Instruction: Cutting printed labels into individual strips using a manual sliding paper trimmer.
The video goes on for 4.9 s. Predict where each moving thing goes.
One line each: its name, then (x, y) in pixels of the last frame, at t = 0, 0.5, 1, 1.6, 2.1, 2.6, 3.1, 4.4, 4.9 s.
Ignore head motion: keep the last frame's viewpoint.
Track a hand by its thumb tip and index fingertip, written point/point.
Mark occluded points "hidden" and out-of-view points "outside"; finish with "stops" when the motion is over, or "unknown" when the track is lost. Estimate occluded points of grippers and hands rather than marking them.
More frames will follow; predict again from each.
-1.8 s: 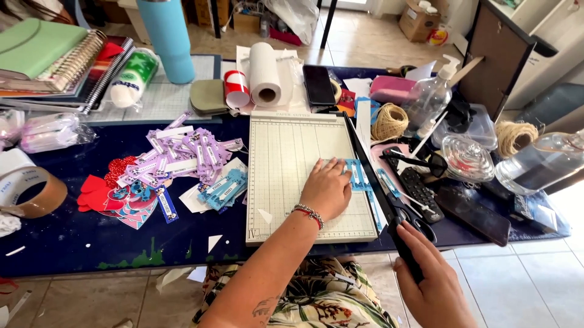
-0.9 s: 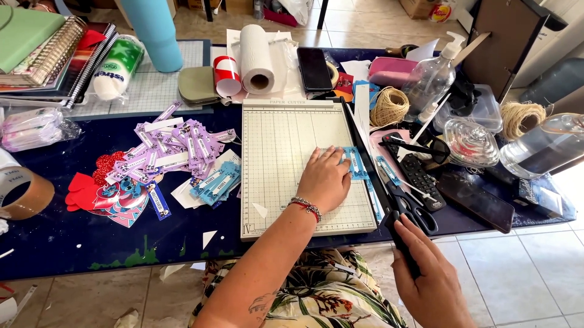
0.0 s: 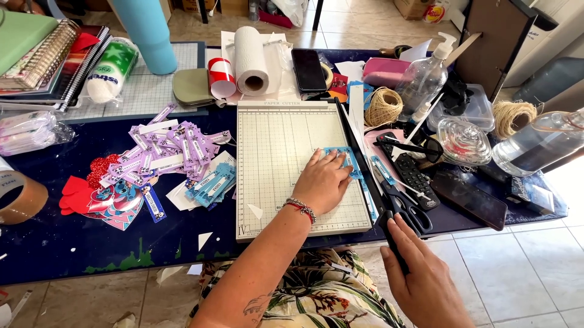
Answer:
left hand: (351, 177)/(352, 170) (352, 179)/(352, 171) (352, 178)/(354, 170) (343, 172)/(345, 165) (352, 176)/(350, 167) (351, 175)/(349, 165) (341, 182)/(364, 178) (349, 180)/(350, 166) (349, 180)/(349, 165)
right hand: (385, 253)/(387, 220) (391, 252)/(390, 219) (386, 257)/(385, 228) (397, 244)/(396, 216) (395, 248)/(393, 218) (394, 246)/(393, 218) (405, 238)/(404, 206) (391, 248)/(394, 218) (388, 249)/(389, 219)

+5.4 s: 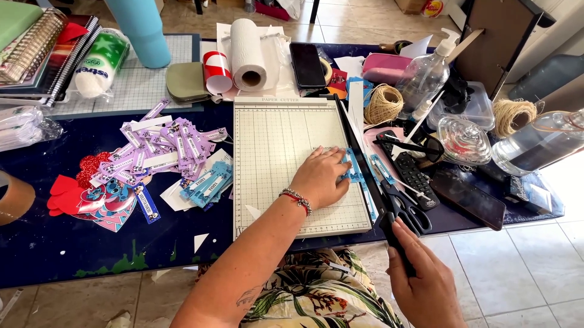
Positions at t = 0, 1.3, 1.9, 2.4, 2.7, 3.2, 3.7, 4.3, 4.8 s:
right hand: (393, 254)/(394, 224) (388, 259)/(389, 232) (403, 251)/(407, 224) (402, 249)/(400, 223) (396, 250)/(396, 226) (395, 252)/(395, 227) (393, 251)/(394, 227) (382, 264)/(382, 239) (375, 196)/(375, 169)

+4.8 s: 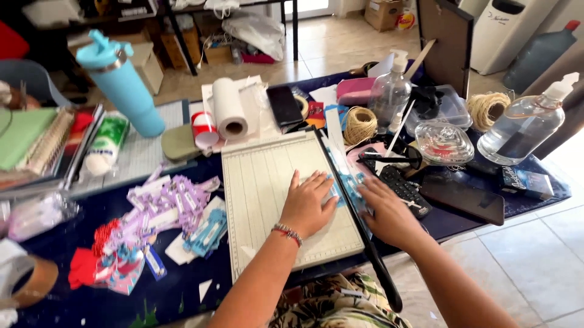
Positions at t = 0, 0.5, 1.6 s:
bunch of blue label strips: (360, 185) (361, 187) (377, 161)
right hand: (361, 213)/(356, 188) (357, 207)/(336, 159) (380, 161)/(378, 145)

